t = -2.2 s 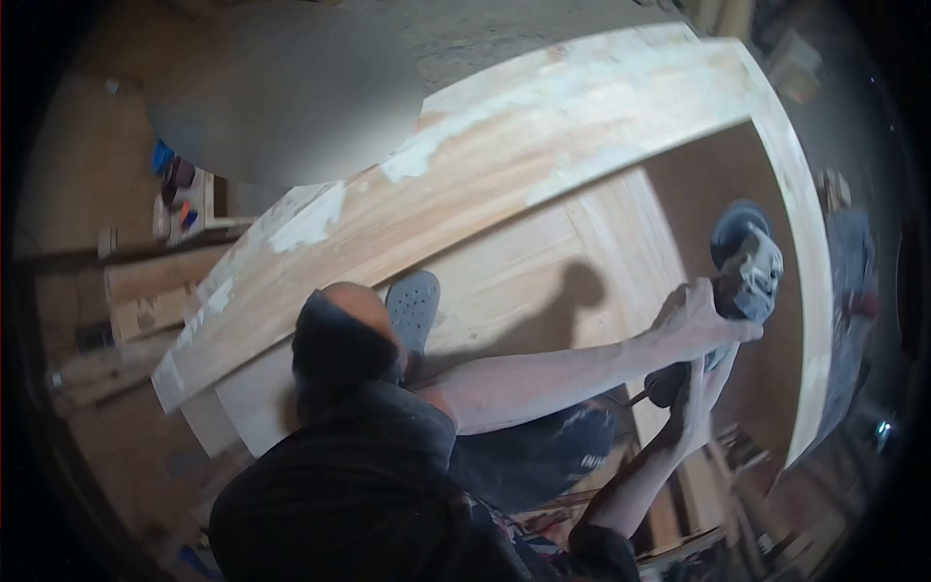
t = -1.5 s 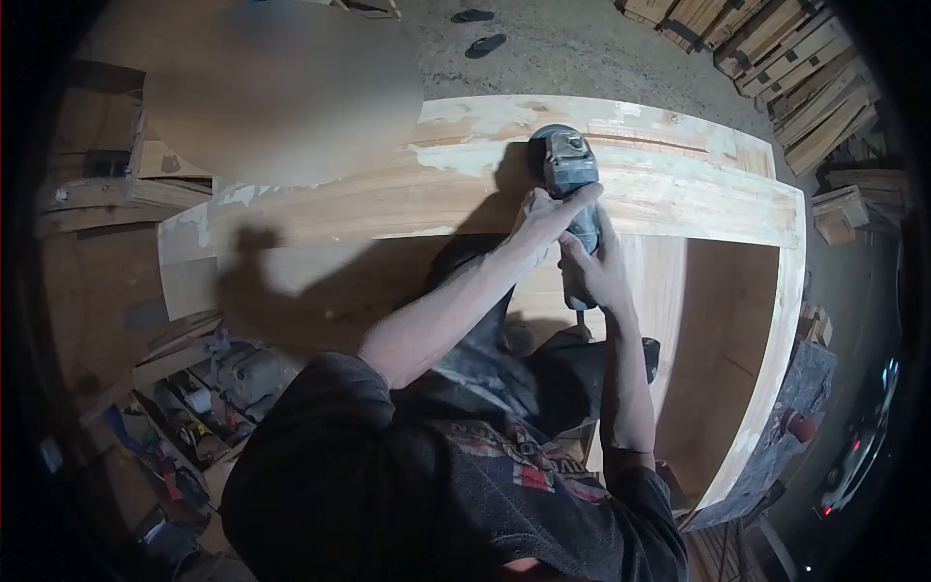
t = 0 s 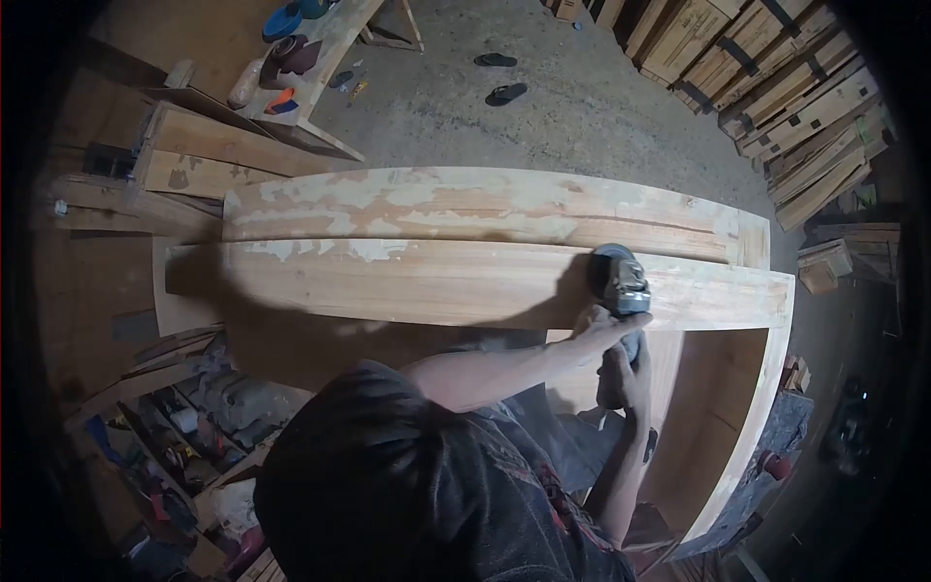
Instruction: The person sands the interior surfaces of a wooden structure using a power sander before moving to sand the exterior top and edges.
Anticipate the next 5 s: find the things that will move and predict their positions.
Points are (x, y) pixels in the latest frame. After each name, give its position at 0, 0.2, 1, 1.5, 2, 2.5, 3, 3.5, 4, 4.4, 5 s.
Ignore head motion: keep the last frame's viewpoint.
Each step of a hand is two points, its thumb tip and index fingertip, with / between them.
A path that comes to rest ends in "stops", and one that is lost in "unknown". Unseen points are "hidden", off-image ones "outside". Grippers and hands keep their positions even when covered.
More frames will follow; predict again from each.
gray angle grinder with sanding disc: (624, 307) (648, 311) (543, 298) (670, 309) (685, 327) (516, 325) (639, 318) (690, 329) (508, 338) (608, 336) (640, 344)
left hand: (646, 320)/(625, 330) (671, 327)/(646, 345) (561, 305)/(535, 304) (688, 329)/(663, 330) (706, 340)/(670, 335) (533, 325)/(513, 318) (657, 324)/(631, 329) (710, 342)/(683, 344) (520, 342)/(501, 330) (626, 351)/(609, 350) (655, 362)/(637, 361)
right hand: (616, 344)/(621, 331) (637, 343)/(638, 335) (540, 345)/(561, 311) (665, 337)/(661, 331) (679, 350)/(668, 346) (523, 368)/(544, 329) (633, 353)/(640, 333) (679, 355)/(672, 350) (515, 388)/(537, 346) (600, 379)/(611, 356) (626, 377)/(623, 371)

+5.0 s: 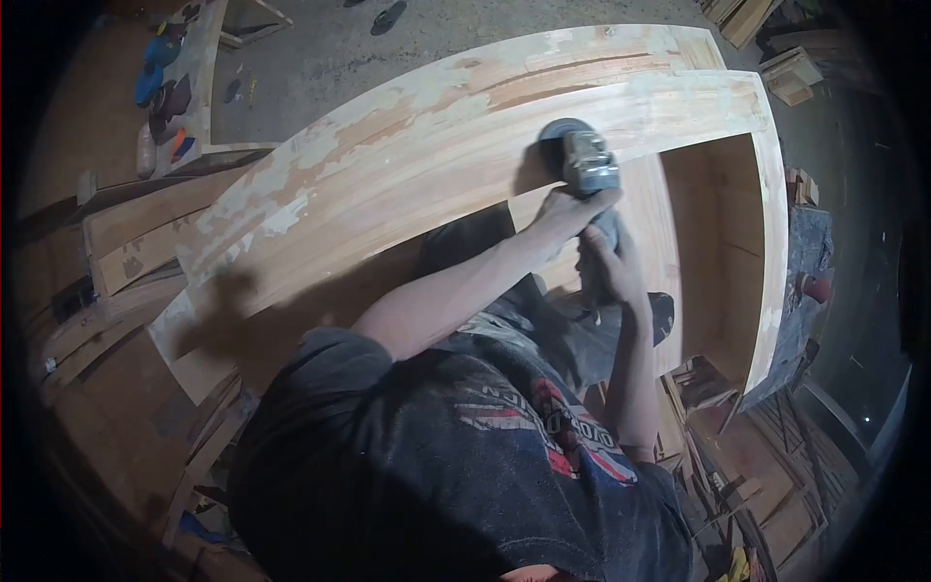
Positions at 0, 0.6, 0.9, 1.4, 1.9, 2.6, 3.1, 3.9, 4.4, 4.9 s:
gray angle grinder with sanding disc: (592, 185) (469, 233) (570, 208) (620, 201) (436, 262) (626, 210) (446, 246) (424, 218) (541, 200) (335, 283)
left hand: (617, 200)/(602, 206) (487, 240)/(477, 225) (597, 226)/(581, 231) (645, 212)/(627, 224) (451, 261)/(446, 258) (654, 225)/(633, 239) (465, 254)/(462, 256) (440, 220)/(441, 221) (566, 217)/(558, 223) (342, 284)/(367, 274)
right hand: (589, 228)/(587, 223) (481, 289)/(498, 241) (571, 256)/(585, 232) (617, 239)/(613, 233) (458, 314)/(476, 256) (619, 254)/(622, 240) (464, 301)/(480, 244) (437, 269)/(457, 221) (536, 245)/(536, 241) (353, 328)/(365, 274)

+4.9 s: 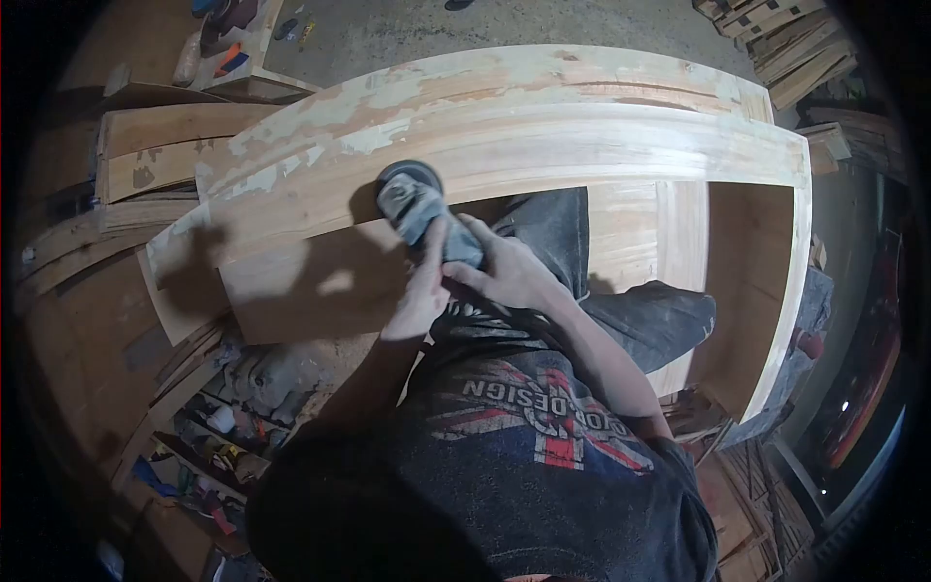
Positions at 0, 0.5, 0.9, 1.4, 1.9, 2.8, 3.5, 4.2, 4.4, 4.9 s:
gray angle grinder with sanding disc: (426, 220) (561, 213) (670, 213) (404, 190) (387, 161) (586, 153) (348, 178) (442, 143) (480, 135) (574, 138)
left hand: (433, 223)/(451, 222) (585, 229)/(579, 225) (692, 237)/(663, 254) (410, 185)/(427, 188) (400, 150)/(404, 163) (614, 164)/(601, 174) (354, 171)/(370, 175) (462, 138)/(465, 151) (504, 134)/(496, 150) (601, 144)/(593, 150)
right hand: (452, 270)/(468, 216) (568, 267)/(584, 226) (662, 248)/(650, 248) (427, 239)/(442, 185) (406, 205)/(433, 159) (587, 197)/(589, 193) (363, 219)/(393, 175) (451, 191)/(479, 156) (488, 183)/(516, 154) (576, 182)/(579, 175)

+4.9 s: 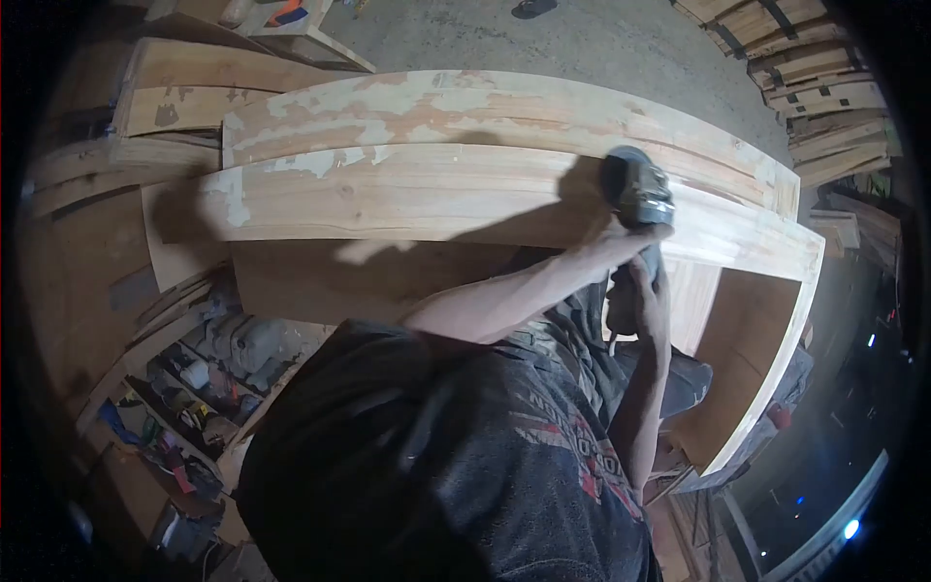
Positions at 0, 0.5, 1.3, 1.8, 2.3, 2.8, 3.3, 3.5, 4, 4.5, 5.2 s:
gray angle grinder with sanding disc: (643, 215) (501, 205) (762, 245) (790, 268) (737, 272) (758, 293) (787, 300) (770, 296) (727, 282) (786, 301) (802, 302)
left hand: (669, 234)/(654, 229) (512, 201)/(511, 209) (777, 258)/(753, 254) (803, 279)/(782, 280) (749, 283)/(729, 275) (768, 304)/(754, 302) (790, 314)/(773, 312) (781, 312)/(767, 309) (730, 284)/(707, 286) (792, 317)/(779, 315) (808, 315)/(790, 313)
right hand: (635, 258)/(634, 246) (521, 261)/(541, 220) (763, 275)/(757, 261) (791, 289)/(780, 282) (739, 314)/(734, 287) (761, 325)/(758, 302) (786, 323)/(777, 314) (764, 325)/(762, 311) (741, 322)/(735, 296) (785, 328)/(777, 319) (801, 321)/(790, 314)

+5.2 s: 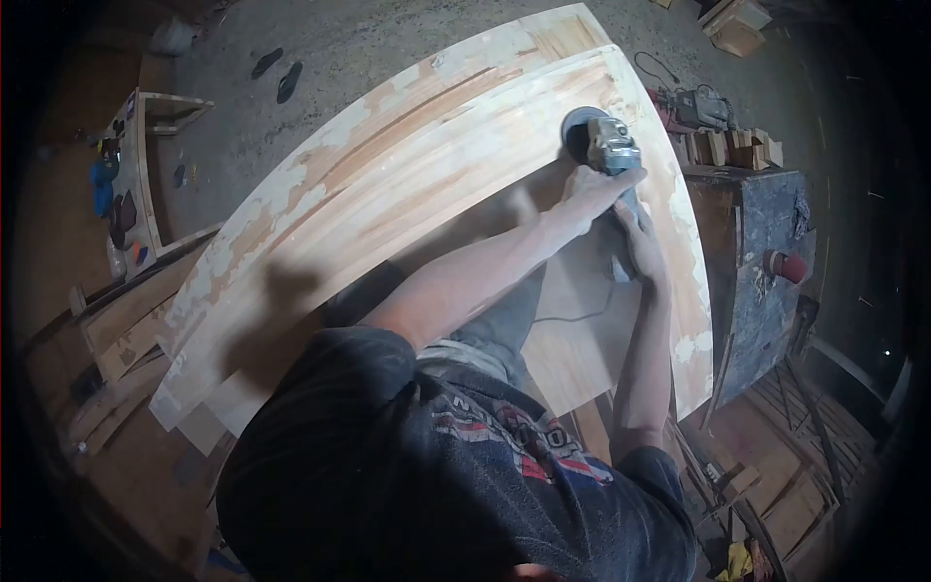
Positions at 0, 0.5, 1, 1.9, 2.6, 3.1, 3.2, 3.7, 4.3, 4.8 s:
gray angle grinder with sanding disc: (614, 169) (440, 247) (569, 176) (661, 153) (522, 199) (648, 175) (653, 181) (577, 156) (643, 191) (468, 187)
left hand: (639, 178)/(617, 193) (469, 247)/(469, 256) (594, 181)/(589, 194) (686, 163)/(665, 174) (543, 203)/(541, 209) (671, 187)/(652, 201) (671, 199)/(648, 212) (600, 166)/(591, 182) (662, 208)/(641, 214) (485, 193)/(483, 203)
right hand: (618, 203)/(608, 199) (464, 291)/(475, 252) (581, 222)/(582, 196) (663, 185)/(650, 182) (548, 245)/(552, 210) (647, 212)/(645, 206) (650, 216)/(648, 210) (584, 197)/(589, 178) (634, 218)/(629, 218) (495, 224)/(511, 190)

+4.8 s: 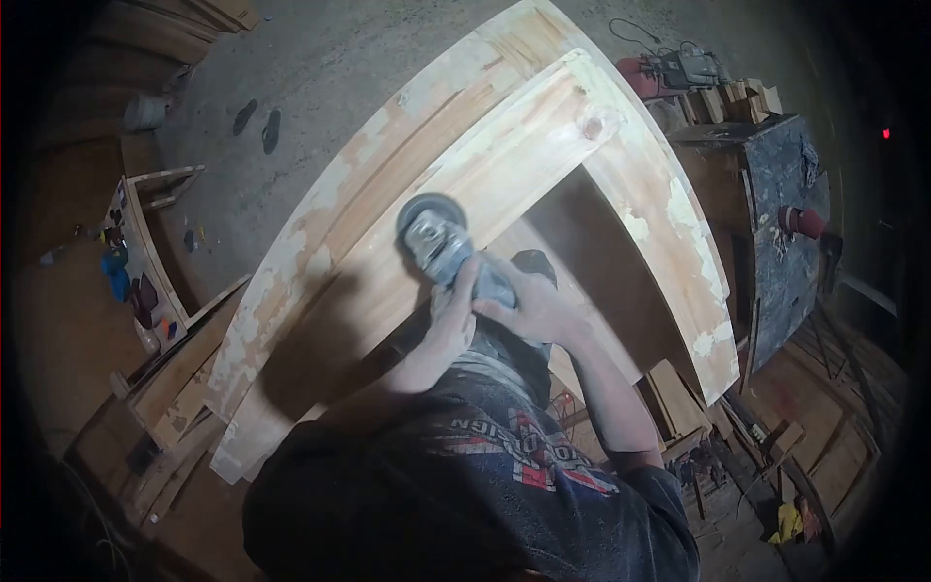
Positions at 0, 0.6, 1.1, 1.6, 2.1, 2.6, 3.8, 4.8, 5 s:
gray angle grinder with sanding disc: (452, 258) (502, 189) (569, 133) (428, 235) (506, 180) (578, 139) (569, 144) (506, 180) (546, 152)
left hand: (470, 261)/(473, 261) (523, 188)/(523, 198) (590, 128)/(580, 154) (441, 231)/(445, 232) (527, 180)/(530, 189) (600, 136)/(594, 156) (586, 146)/(571, 170) (526, 182)/(521, 201) (562, 153)/(555, 178)
right hand: (482, 301)/(495, 251) (524, 235)/(532, 196) (580, 171)/(589, 157) (460, 279)/(467, 229) (527, 228)/(538, 184) (585, 180)/(590, 168) (580, 188)/(588, 167) (523, 230)/(535, 189) (556, 199)/(565, 171)

